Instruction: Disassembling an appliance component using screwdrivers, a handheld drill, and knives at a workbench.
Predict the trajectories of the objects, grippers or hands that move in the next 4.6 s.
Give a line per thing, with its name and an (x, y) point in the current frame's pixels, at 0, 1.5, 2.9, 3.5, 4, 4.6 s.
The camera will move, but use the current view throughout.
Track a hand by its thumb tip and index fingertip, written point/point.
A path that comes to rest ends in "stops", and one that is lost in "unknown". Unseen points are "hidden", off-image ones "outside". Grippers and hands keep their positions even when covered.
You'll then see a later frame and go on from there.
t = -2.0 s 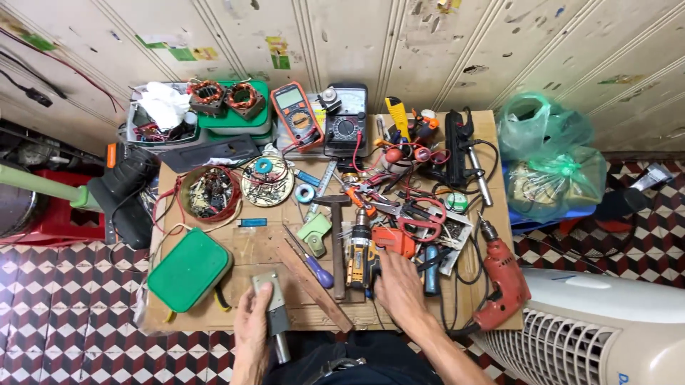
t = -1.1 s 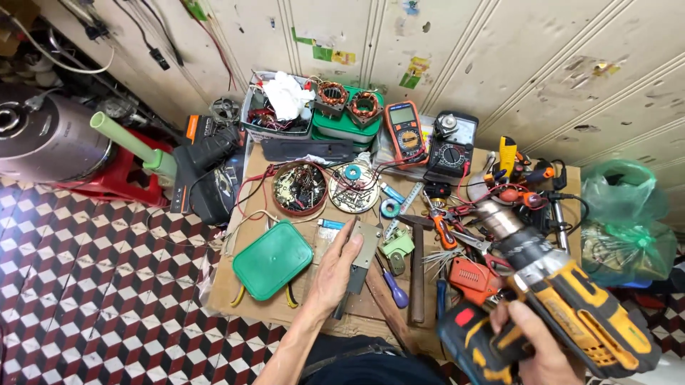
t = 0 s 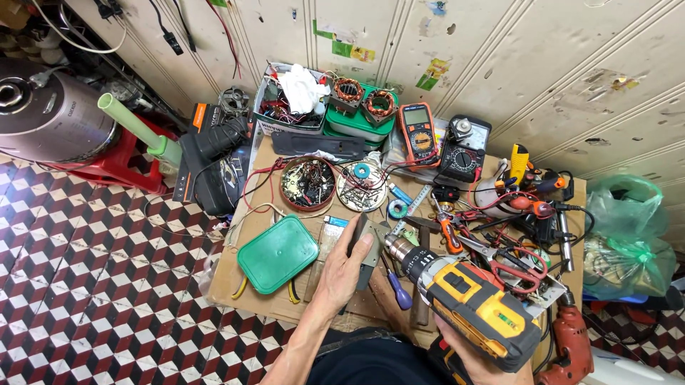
gray appliance housing with metal plate and shaft: (364, 255) (362, 246) stops
left hand: (367, 236)/(358, 215) (376, 245)/(361, 217) stops
right hand: (440, 320)/(454, 284) (431, 319)/(449, 278) (428, 322)/(446, 281) (435, 322)/(443, 287) stops

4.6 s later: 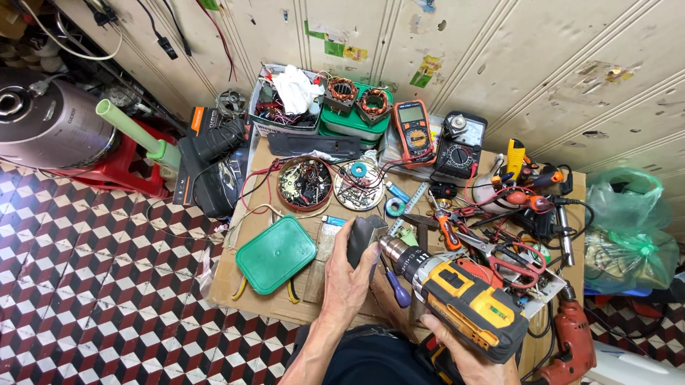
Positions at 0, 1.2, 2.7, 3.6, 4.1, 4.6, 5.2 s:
gray appliance housing with metal plate and shaft: (363, 241) (362, 242) (361, 246) (360, 250) (364, 251) (347, 269) (325, 272)
yellow and black cordless drill: (462, 297) (462, 298) (453, 306) (448, 305) (455, 304) (520, 311) (498, 327)
left hand: (376, 246)/(354, 220) (375, 249)/(353, 221) (374, 250)/(354, 225) (373, 257)/(353, 230) (376, 258)/(359, 231) (342, 250)/(336, 232) (317, 253)/(324, 248)
right hand: (428, 320)/(443, 282) (434, 320)/(450, 282) (421, 326)/(434, 297) (423, 330)/(431, 301) (429, 328)/(438, 300) (483, 326)/(496, 301) (488, 349)/(513, 326)

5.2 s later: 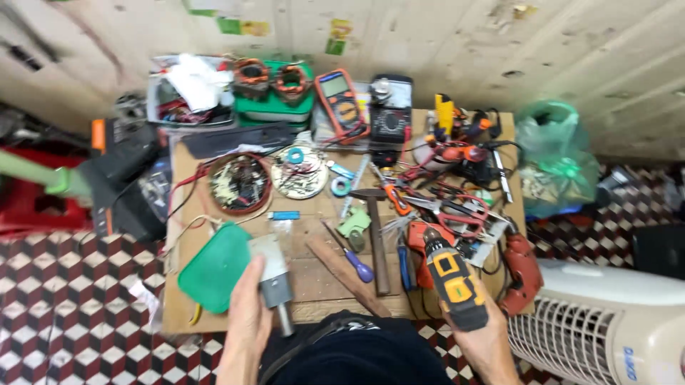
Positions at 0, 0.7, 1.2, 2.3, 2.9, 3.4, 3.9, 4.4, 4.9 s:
gray appliance housing with metal plate and shaft: (273, 278) (291, 286) (240, 293) (244, 297) (238, 297) (235, 296) (240, 301) (244, 299) (246, 300)
yellow and black cordless drill: (454, 281) (428, 248) (410, 242) stops
purple-handled screwdriver: (352, 258) (352, 258) (352, 258) (348, 253) (333, 233) (315, 231) (314, 257) (337, 254) (313, 247)
left hand: (259, 261)/(268, 252) (275, 257)/(310, 264) (221, 268)/(251, 263) (219, 268)/(263, 265) (213, 273)/(253, 272) (208, 275)/(244, 271) (219, 278)/(242, 265) (225, 279)/(245, 265) (230, 278)/(252, 264)
right hand: (444, 309)/(463, 281) (441, 280)/(437, 241) (385, 272)/(390, 254) (358, 267)/(360, 262) (324, 239)/(325, 235) (317, 238)/(319, 229) (322, 263)/(321, 259) (336, 259)/(335, 250) (311, 250)/(315, 248)

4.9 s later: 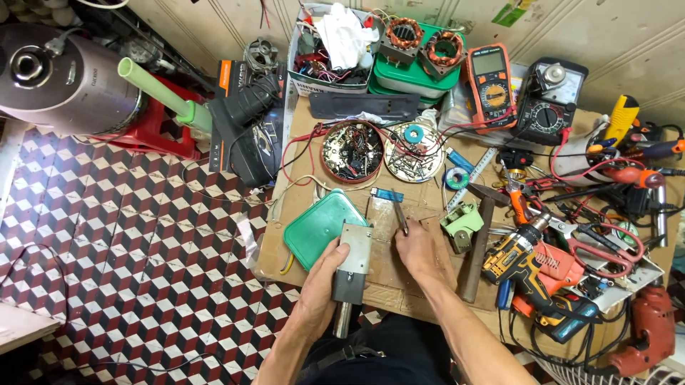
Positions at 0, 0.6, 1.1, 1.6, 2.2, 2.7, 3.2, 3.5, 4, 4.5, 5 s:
gray appliance housing with metal plate and shaft: (351, 271) (395, 270) (410, 254) (417, 268) (417, 270) (425, 262) (446, 278) (443, 281) (403, 263) (356, 262) (351, 272)
purple-handled screwdriver: (405, 228) (444, 250) (469, 247) (471, 246) (468, 251) (481, 275) (487, 291) (481, 292) (451, 298) (457, 294) (420, 311)
left hand: (342, 246)/(359, 235) (391, 253)/(389, 225) (435, 260)/(405, 213) (440, 258)/(420, 213) (436, 257)/(422, 215) (446, 288)/(422, 247) (453, 301)/(449, 248) (448, 307)/(447, 253) (423, 288)/(416, 242) (329, 207)/(366, 212) (337, 215)/(370, 223)
right hand: (401, 231)/(405, 230) (414, 244)/(418, 234) (445, 236)/(441, 230) (448, 233)/(442, 231) (449, 233)/(444, 233) (464, 265)/(458, 261) (478, 279)/(466, 274) (471, 283)/(462, 278) (436, 274)/(433, 281) (470, 310)/(471, 278) (428, 328)/(426, 293)

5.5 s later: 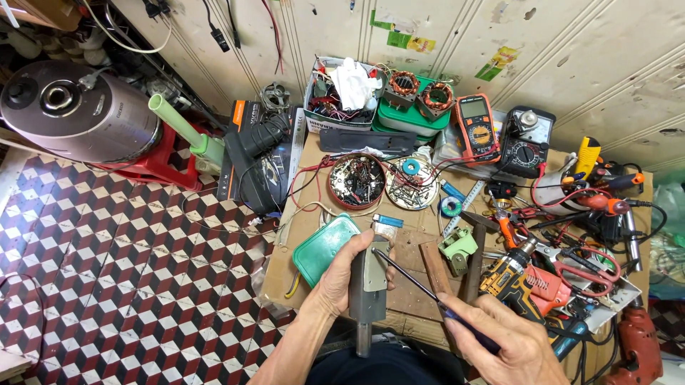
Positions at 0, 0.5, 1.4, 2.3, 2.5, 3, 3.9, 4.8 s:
purple-handled screwdriver: (443, 307) (467, 299) (470, 319) (466, 313) (465, 319) (465, 317) (476, 317) (470, 302)
left hand: (366, 232)/(386, 242) (385, 245)/(386, 253) (397, 248)/(394, 259) (390, 241)/(393, 257) (391, 240)/(394, 255) (391, 238)/(399, 244) (393, 228)/(394, 256) (381, 222)/(383, 231)
right hand: (451, 331)/(445, 297) (496, 343)/(465, 292) (472, 321)/(472, 322) (478, 325)/(474, 301) (472, 338)/(472, 306) (470, 332)/(470, 301) (474, 317)/(467, 313) (473, 317)/(471, 294)

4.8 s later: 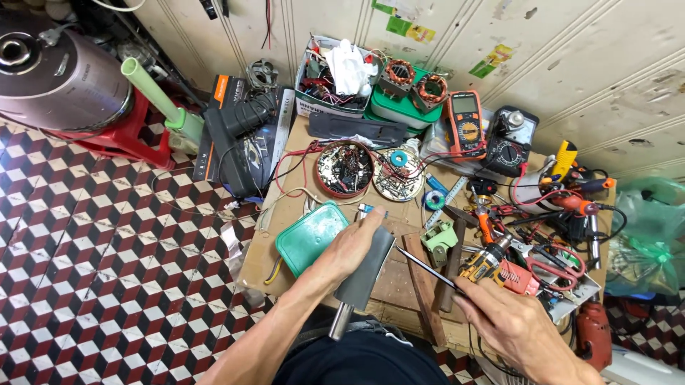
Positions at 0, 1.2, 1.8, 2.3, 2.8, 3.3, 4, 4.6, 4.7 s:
gray appliance housing with metal plate and shaft: (365, 271) (365, 276) (364, 275) (375, 256) (378, 265) (386, 276) (381, 277) stops
purple-handled screwdriver: (460, 291) (462, 310) (455, 316) (430, 312) (431, 318) (439, 320) (445, 329) (427, 325) (426, 327)
left hand: (378, 209)/(375, 219) (388, 224)/(385, 250) (383, 230)/(380, 251) (356, 226)/(383, 237) (362, 237)/(382, 247) (375, 252)/(390, 258) (366, 251)/(385, 258) stops
right hand: (463, 306)/(462, 283) (462, 296)/(450, 316) (451, 315)/(443, 311) (435, 324)/(430, 297) (434, 328)/(428, 302) (424, 316)/(422, 303) (412, 320)/(413, 304) (403, 315)/(402, 322) (403, 313)/(415, 340)

